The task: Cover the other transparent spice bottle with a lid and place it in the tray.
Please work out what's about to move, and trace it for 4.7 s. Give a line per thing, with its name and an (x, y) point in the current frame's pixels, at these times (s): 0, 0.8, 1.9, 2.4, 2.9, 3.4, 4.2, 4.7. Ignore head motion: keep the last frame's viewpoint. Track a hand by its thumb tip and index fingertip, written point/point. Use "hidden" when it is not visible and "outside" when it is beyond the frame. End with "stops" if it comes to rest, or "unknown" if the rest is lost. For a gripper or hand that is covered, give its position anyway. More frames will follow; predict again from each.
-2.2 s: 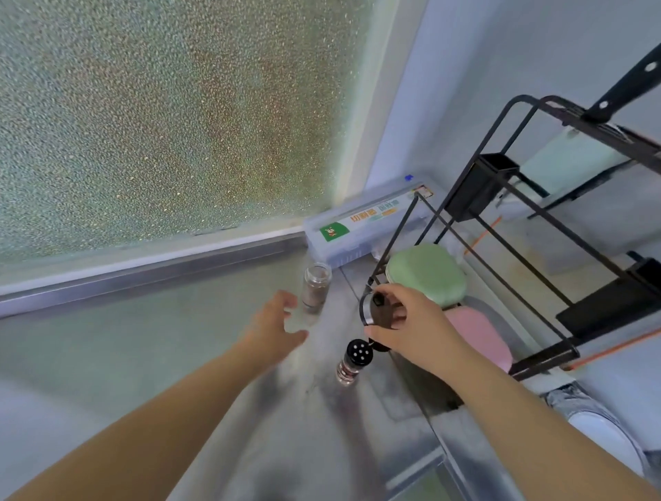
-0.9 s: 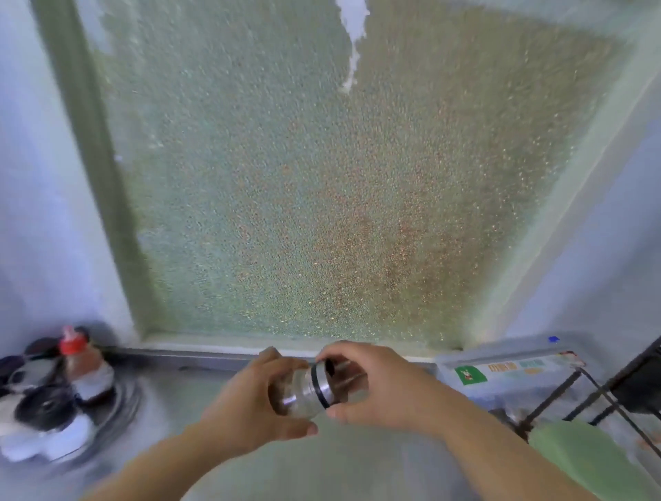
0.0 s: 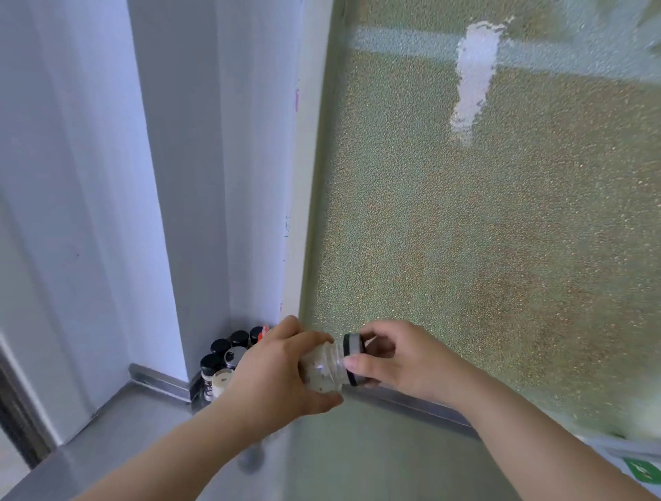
transparent glass spice bottle: (321, 369) (352, 391) (367, 384) (364, 384) (344, 382) (315, 398) (280, 424) (280, 369)
silver shaker lid with black band: (354, 359) (383, 386) (399, 382) (394, 382) (373, 373) (340, 383) (298, 411) (284, 360)
left hand: (342, 405)/(338, 340) (383, 436)/(371, 361) (401, 418)/(383, 355) (396, 421)/(381, 358) (382, 421)/(366, 357) (351, 431)/(337, 368) (308, 451)/(292, 405) (248, 385)/(251, 372)
right hand: (340, 366)/(346, 353) (356, 382)/(359, 362) (396, 410)/(374, 343) (377, 368)/(374, 364) (360, 398)/(349, 338) (329, 407)/(321, 366) (282, 437)/(284, 399) (278, 376)/(278, 347)

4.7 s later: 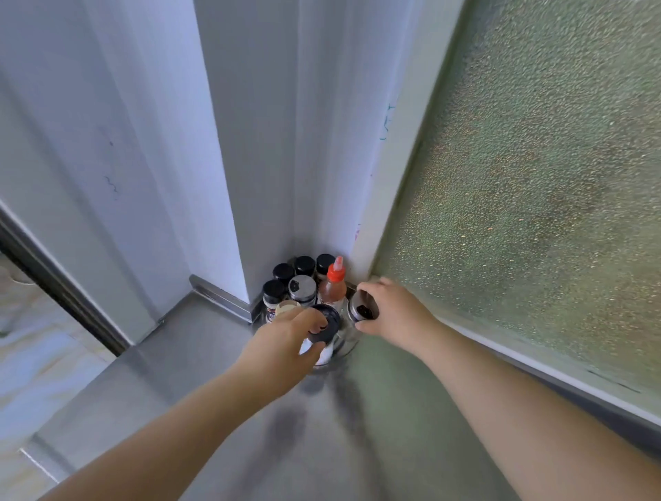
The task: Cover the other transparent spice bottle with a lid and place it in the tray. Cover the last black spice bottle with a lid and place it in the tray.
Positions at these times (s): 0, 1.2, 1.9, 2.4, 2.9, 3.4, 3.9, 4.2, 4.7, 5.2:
transparent glass spice bottle: (356, 314) (344, 330) stops
silver shaker lid with black band: (362, 306) (345, 316) stops
black screw lid: hidden hidden outside outside outside outside outside (658, 426) outside (638, 447)
left hand: (324, 337)/(326, 320) outside/(654, 500) outside outside outside outside outside/(599, 447) (619, 461)/(633, 418) (639, 488)/(617, 416) (615, 476)/(609, 414)
right hand: (355, 324)/(355, 288) outside outside outside outside outside (660, 465)/outside (631, 449)/(633, 399) (635, 404)/(652, 478) (652, 422)/(632, 440)

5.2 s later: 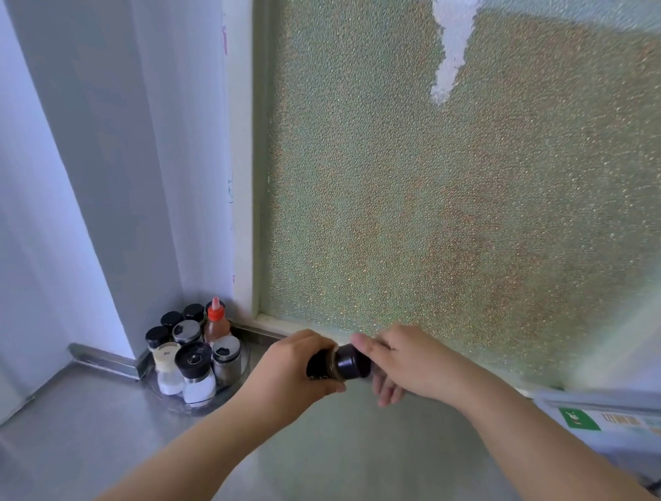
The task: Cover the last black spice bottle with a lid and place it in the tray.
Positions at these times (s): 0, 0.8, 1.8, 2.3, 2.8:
transparent glass spice bottle: (227, 364) (227, 364) (227, 364) (198, 375) (185, 374)
silver shaker lid with black band: (225, 348) (225, 348) (225, 348) (196, 363) (186, 363)
small black spice bottle: (324, 365) (290, 374) (240, 327) (218, 337) (200, 363)
black screw lid: (353, 362) (323, 363) (262, 320) (238, 334) (215, 360)
left hand: (347, 385)/(344, 348) (322, 390)/(317, 360) (196, 426)/(206, 374) (162, 414)/(174, 368) (163, 392)/(165, 360)
right hand: (345, 340)/(362, 363) (305, 382)/(315, 353) (255, 329)/(256, 308) (232, 343)/(235, 322) (211, 371)/(215, 353)

